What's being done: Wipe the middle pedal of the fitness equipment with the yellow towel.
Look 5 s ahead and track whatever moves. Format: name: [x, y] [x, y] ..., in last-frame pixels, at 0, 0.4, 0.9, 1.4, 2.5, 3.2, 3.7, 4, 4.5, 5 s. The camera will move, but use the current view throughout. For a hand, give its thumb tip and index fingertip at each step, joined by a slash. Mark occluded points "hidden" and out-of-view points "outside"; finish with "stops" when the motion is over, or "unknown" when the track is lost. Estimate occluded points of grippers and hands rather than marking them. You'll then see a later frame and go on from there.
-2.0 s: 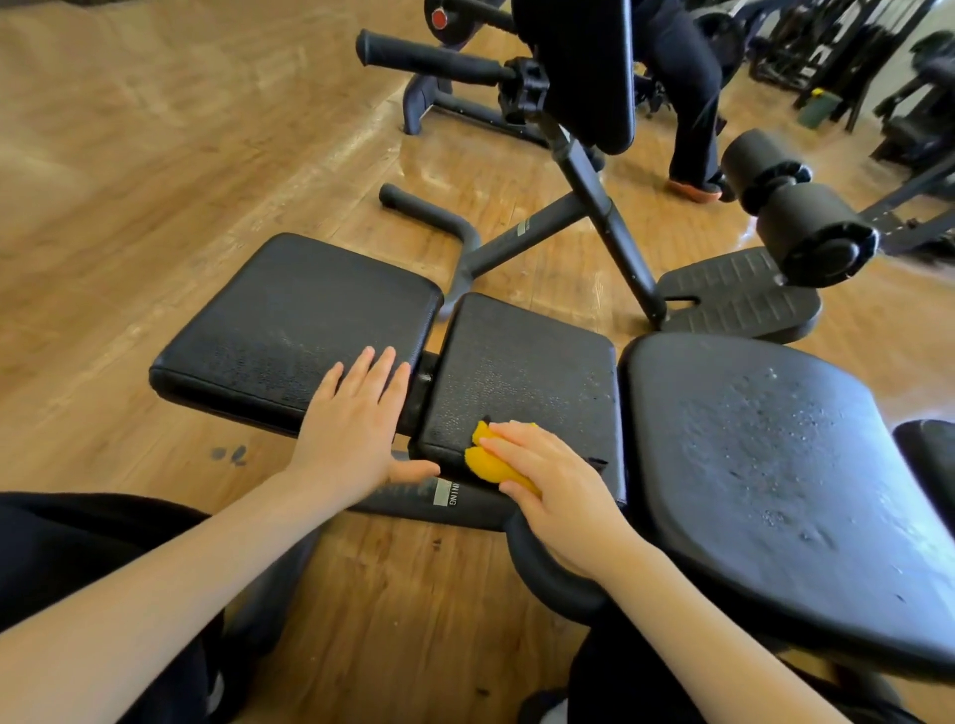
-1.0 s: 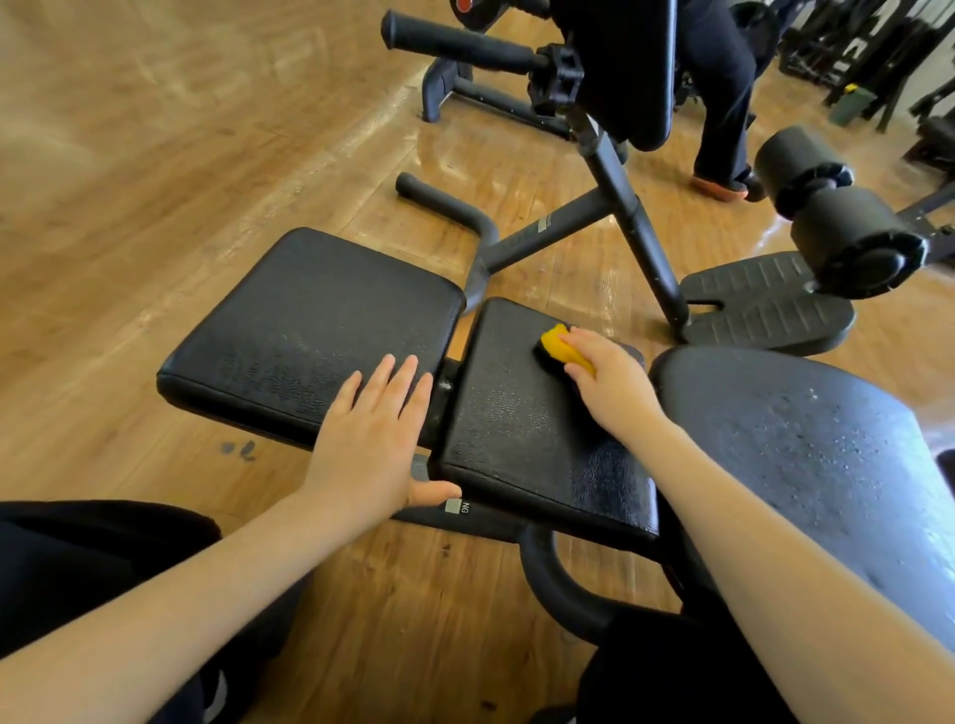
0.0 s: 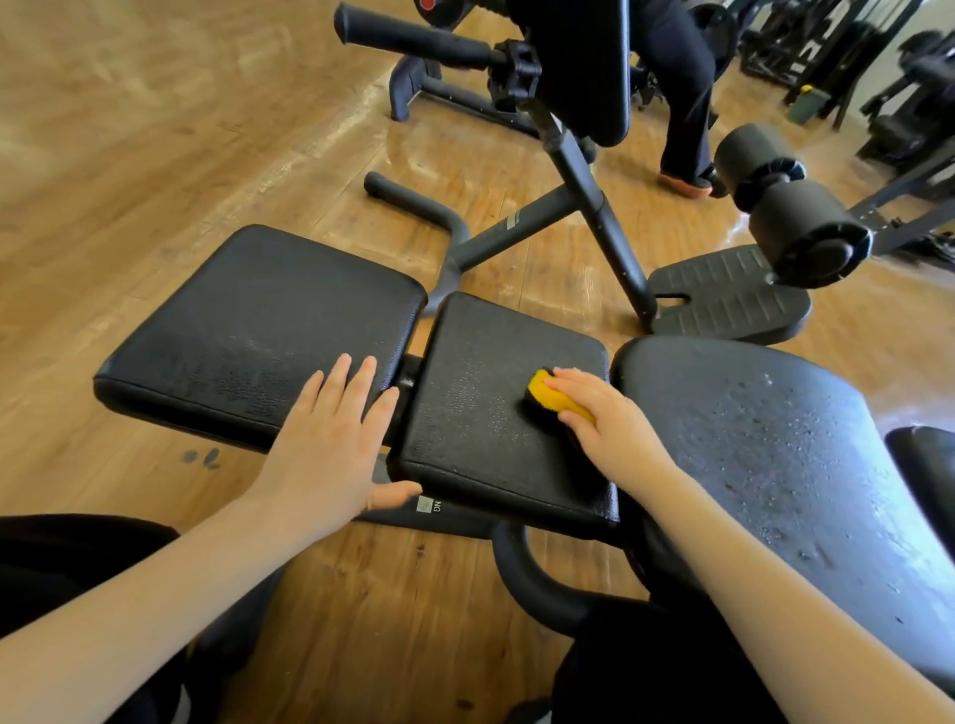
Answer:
yellow towel: [554, 396] [570, 328] [560, 454] [570, 363] [529, 345] [581, 380] [465, 396] [569, 409] [506, 431] [429, 442]
left hand: [409, 497]/[373, 400] [397, 511]/[363, 418] [426, 473]/[394, 368] [428, 474]/[397, 363] [428, 474]/[388, 358] [428, 473]/[385, 355] [428, 475]/[387, 357] stops
right hand: [561, 410]/[544, 372] [570, 338]/[564, 314] [560, 473]/[549, 426] [567, 373]/[566, 344] [530, 356]/[525, 326] [586, 393]/[577, 364] [480, 410]/[464, 365] [575, 424]/[566, 382] [520, 444]/[499, 397] [446, 450]/[431, 395]

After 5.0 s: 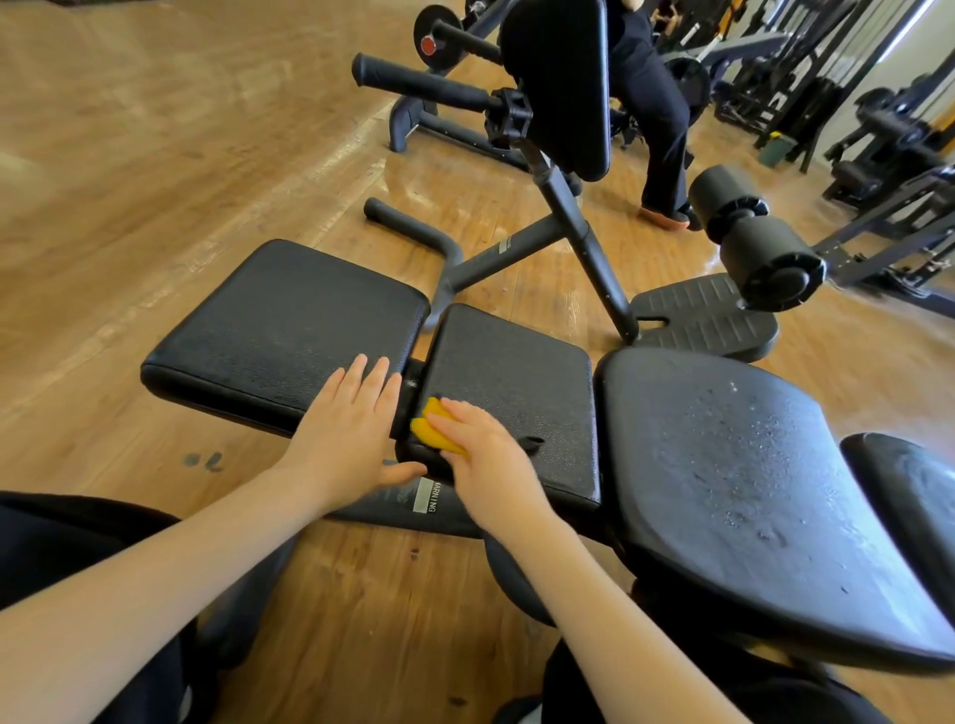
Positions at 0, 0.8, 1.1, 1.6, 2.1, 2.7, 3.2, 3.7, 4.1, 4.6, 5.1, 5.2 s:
yellow towel: [433, 428] [410, 445] [500, 474] [453, 463] [402, 452] [518, 481] [413, 430] [417, 388] [430, 367] [427, 366] [436, 348] [445, 321]
left hand: [431, 458]/[400, 360] [405, 466]/[399, 362] [397, 460]/[400, 360] [394, 466]/[398, 363] [392, 468]/[394, 367] [394, 462]/[397, 365] [399, 450]/[380, 351] [384, 452]/[376, 355] [368, 481]/[361, 381] [394, 424]/[364, 370] [397, 399]/[361, 360] [395, 399]/[360, 365]
right hand: [448, 435]/[435, 388] [411, 446]/[405, 398] [497, 497]/[499, 432] [476, 505]/[454, 443] [417, 474]/[399, 422] [519, 508]/[509, 452] [402, 440]/[384, 405] [401, 405]/[393, 387] [423, 369]/[413, 365] [418, 369]/[416, 368] [432, 352]/[423, 345] [440, 327]/[433, 317]

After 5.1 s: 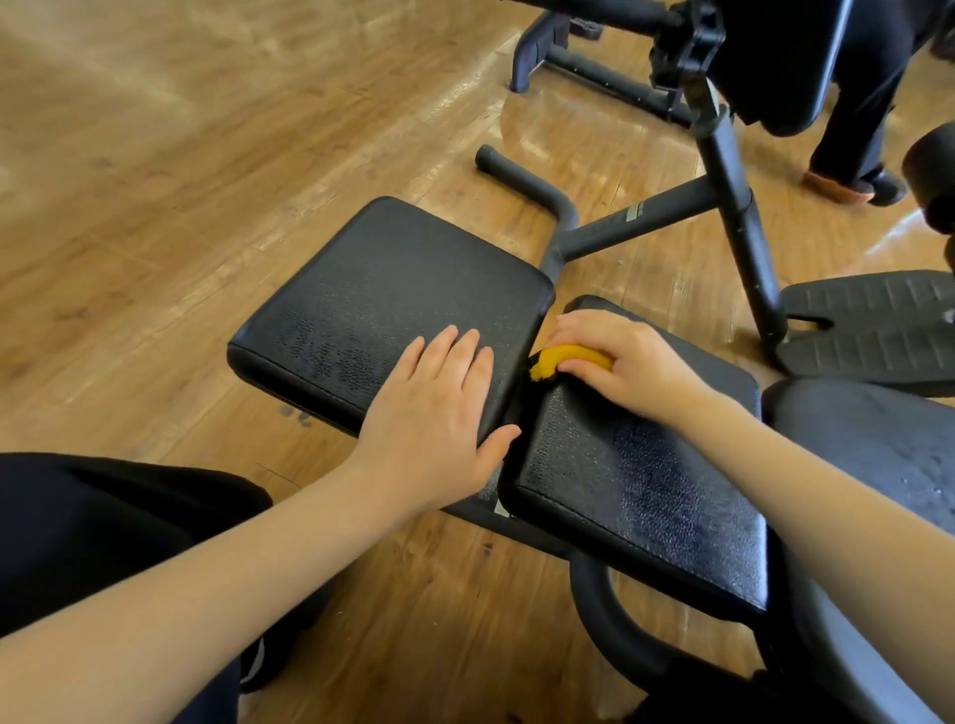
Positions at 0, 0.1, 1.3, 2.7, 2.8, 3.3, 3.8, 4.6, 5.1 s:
yellow towel: [564, 358] [577, 319] [751, 363] [639, 522] [591, 498] [542, 415] [678, 510] [753, 395] [738, 514]
left hand: [510, 424]/[470, 360] [507, 422]/[468, 365] [508, 422]/[468, 364] [504, 421]/[485, 346] [505, 421]/[485, 345] [506, 429]/[494, 337] [507, 417]/[488, 342] [640, 546]/[624, 436] [635, 544]/[625, 441]
right hand: [558, 363]/[547, 351] [569, 326]/[561, 313] [747, 362]/[745, 371] [645, 534]/[646, 466] [598, 510]/[600, 438] [551, 421]/[534, 371] [680, 522]/[672, 462] [757, 411]/[754, 381] [743, 536]/[768, 478]

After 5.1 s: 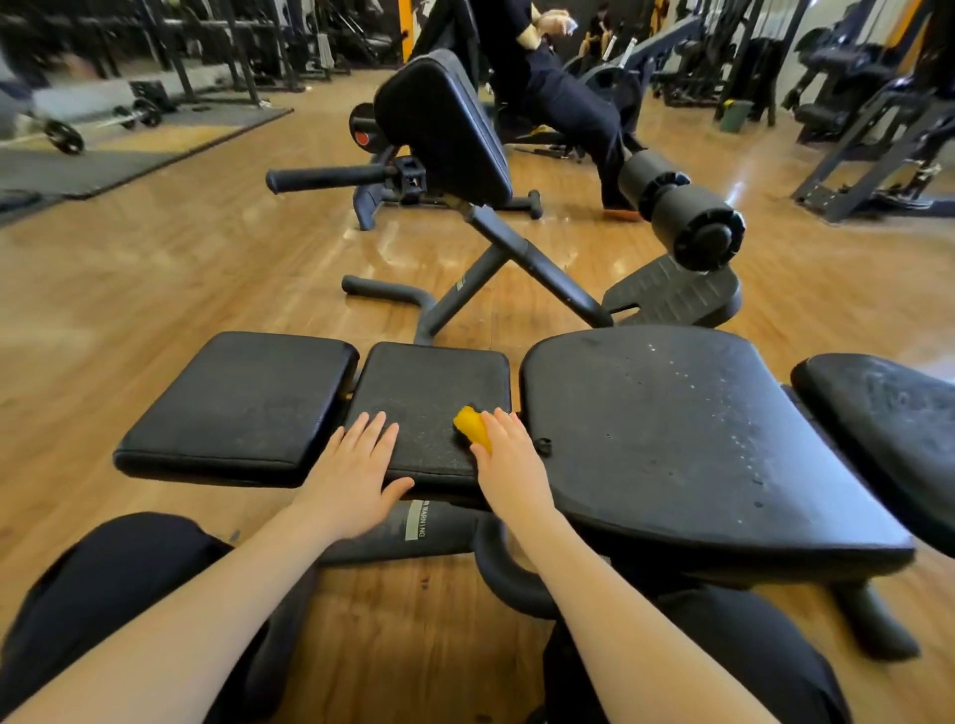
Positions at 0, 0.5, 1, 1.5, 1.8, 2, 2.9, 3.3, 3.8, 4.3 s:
yellow towel: [472, 427] [474, 430] [481, 350] [523, 356] [528, 401] [526, 391] [524, 387] [521, 395] [534, 497] [531, 366]
left hand: [414, 471]/[395, 414] [434, 469]/[396, 418] [477, 422]/[449, 376] [502, 412]/[468, 370] [502, 414]/[470, 368] [502, 415]/[471, 371] [500, 418]/[472, 373] [499, 418]/[472, 374] [503, 423]/[478, 379] [508, 425]/[481, 379]
right hand: [474, 437]/[485, 400] [477, 442]/[487, 405] [481, 360]/[484, 342] [521, 363]/[517, 343] [525, 409]/[512, 383] [529, 391]/[510, 380] [521, 389]/[512, 386] [513, 391]/[506, 388] [531, 500]/[515, 467] [532, 367]/[531, 350]

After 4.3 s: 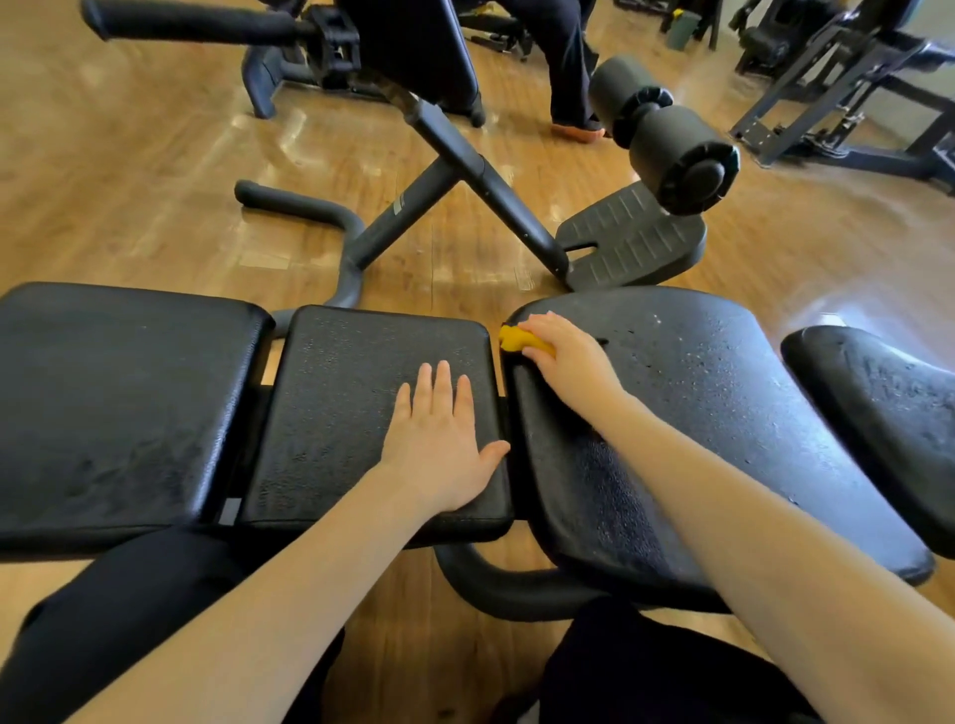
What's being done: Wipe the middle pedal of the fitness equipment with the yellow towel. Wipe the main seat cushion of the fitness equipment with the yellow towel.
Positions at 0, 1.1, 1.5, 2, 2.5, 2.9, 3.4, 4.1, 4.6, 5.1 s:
yellow towel: [521, 340] [604, 514] [574, 405] [560, 292] [581, 413] [594, 492] [625, 482] [603, 296] [625, 329] [652, 481]
left hand: [503, 432]/[460, 363] [505, 430]/[467, 371] [502, 428]/[467, 366] [506, 427]/[467, 364] [508, 430]/[469, 367] [510, 434]/[473, 371] [512, 437]/[476, 372] [511, 435]/[485, 373] [501, 447]/[475, 391] [506, 444]/[478, 386]
right hand: [524, 344]/[519, 318] [611, 529]/[600, 470] [588, 417]/[574, 381] [568, 303]/[557, 288] [586, 439]/[591, 393] [610, 520]/[592, 457] [643, 504]/[622, 462] [614, 307]/[599, 284] [637, 345]/[629, 315] [659, 502]/[650, 455]

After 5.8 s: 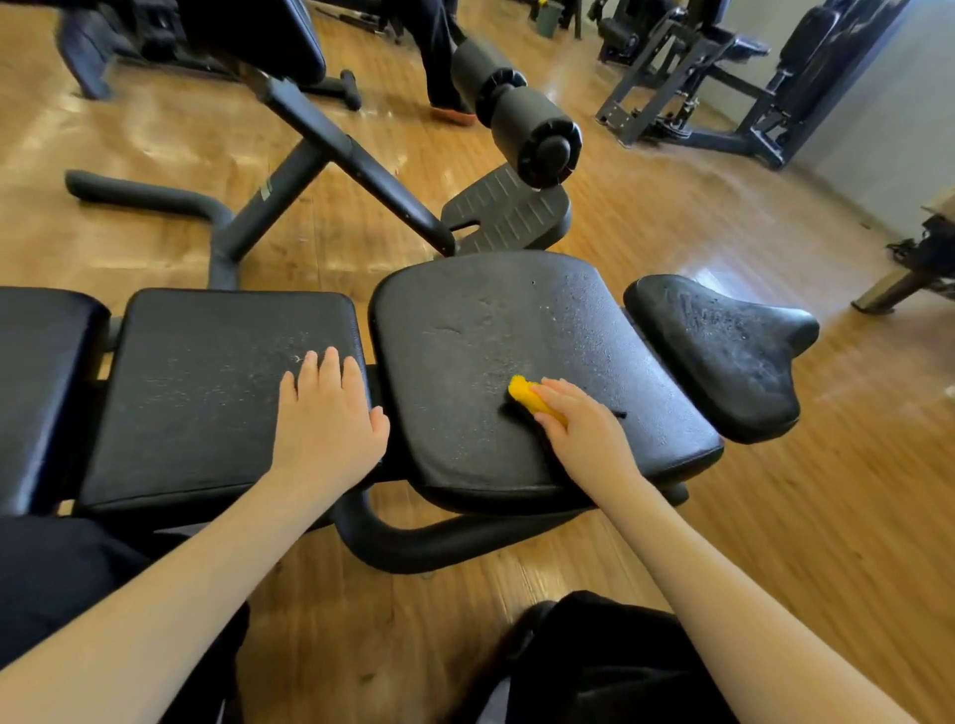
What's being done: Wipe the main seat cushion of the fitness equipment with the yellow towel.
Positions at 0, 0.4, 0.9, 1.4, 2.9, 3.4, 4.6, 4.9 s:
yellow towel: [528, 396] [494, 297] [499, 256] [526, 297] [556, 328] [538, 256] [622, 420] [668, 411]
left hand: [376, 404]/[347, 350] [381, 416]/[348, 355] [392, 423]/[344, 373] [399, 410]/[346, 362] [442, 432]/[406, 402] [440, 433]/[407, 400] [443, 426]/[422, 370] [443, 427]/[420, 378]
right hand: [536, 411]/[526, 378] [505, 310]/[499, 293] [506, 269]/[499, 249] [531, 311]/[526, 288] [565, 340]/[556, 316] [543, 268]/[535, 249] [633, 439]/[616, 407] [673, 429]/[656, 400]

